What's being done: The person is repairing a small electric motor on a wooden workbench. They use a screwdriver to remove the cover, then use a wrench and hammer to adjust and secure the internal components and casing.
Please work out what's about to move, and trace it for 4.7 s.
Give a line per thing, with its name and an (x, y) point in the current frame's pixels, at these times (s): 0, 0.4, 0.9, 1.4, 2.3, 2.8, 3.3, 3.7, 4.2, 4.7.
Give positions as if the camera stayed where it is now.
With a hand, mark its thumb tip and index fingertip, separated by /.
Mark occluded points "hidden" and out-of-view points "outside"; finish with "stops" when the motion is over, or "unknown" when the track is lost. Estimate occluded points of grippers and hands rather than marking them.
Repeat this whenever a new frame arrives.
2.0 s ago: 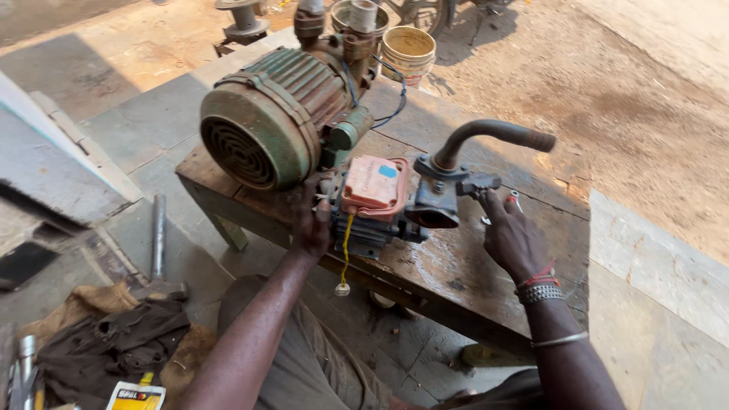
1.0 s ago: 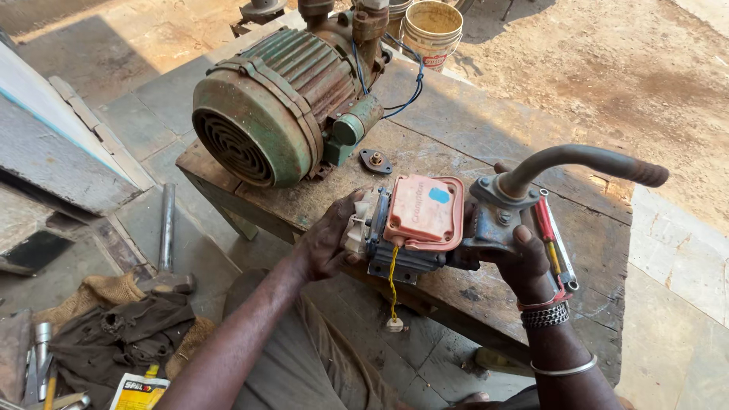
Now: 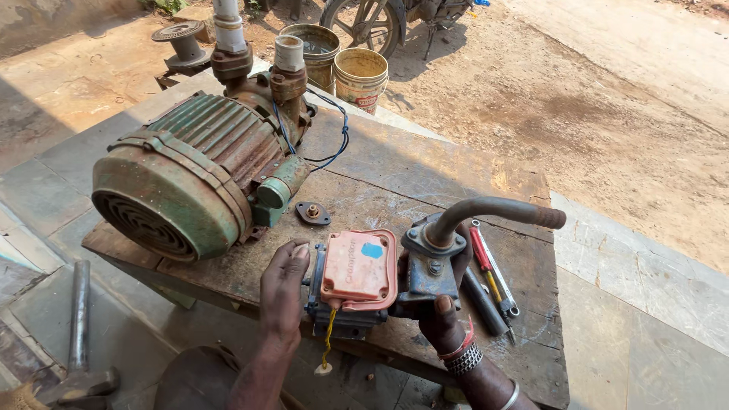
small blue pump motor with pink cover and bent pipe: (379, 280) (375, 279) (381, 276) (395, 263) (419, 259) (398, 275) (373, 283) (372, 285) (367, 280) (363, 292)
left hand: (299, 254)/(309, 242) (294, 279)/(296, 246) (283, 270)/(302, 238) (305, 230)/(307, 238) (351, 251)/(364, 213) (307, 259)/(313, 237) (291, 248)/(295, 241) (292, 300)/(301, 256) (300, 232)/(307, 240) (281, 308)/(289, 256)
right hand: (444, 296)/(457, 223) (446, 296)/(455, 231) (453, 297)/(441, 239) (459, 286)/(429, 247) (501, 264)/(464, 233) (467, 294)/(441, 239) (431, 310)/(432, 244) (433, 301)/(409, 262) (422, 314)/(440, 242) (414, 320)/(447, 238)

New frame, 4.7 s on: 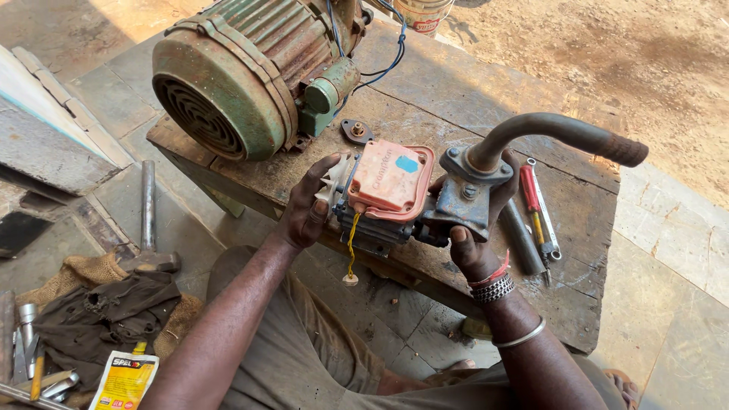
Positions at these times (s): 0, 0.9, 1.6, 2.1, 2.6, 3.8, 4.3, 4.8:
small blue pump motor with pink cover and bent pipe: (408, 199) (411, 196) (416, 194) (417, 198) (415, 198) (433, 206) (429, 179) (376, 192)
left hand: (326, 201)/(338, 157) (329, 198)/(338, 149) (335, 177)/(345, 142) (347, 157)/(350, 160) (346, 186)/(357, 141) (321, 190)/(328, 181) (321, 200)/(327, 193) (320, 210)/(322, 198)
right hand: (457, 230)/(508, 157) (457, 230)/(466, 172) (460, 229)/(510, 161) (467, 228)/(492, 168) (462, 231)/(463, 176) (450, 233)/(521, 135) (395, 139)/(474, 64) (341, 191)/(344, 90)

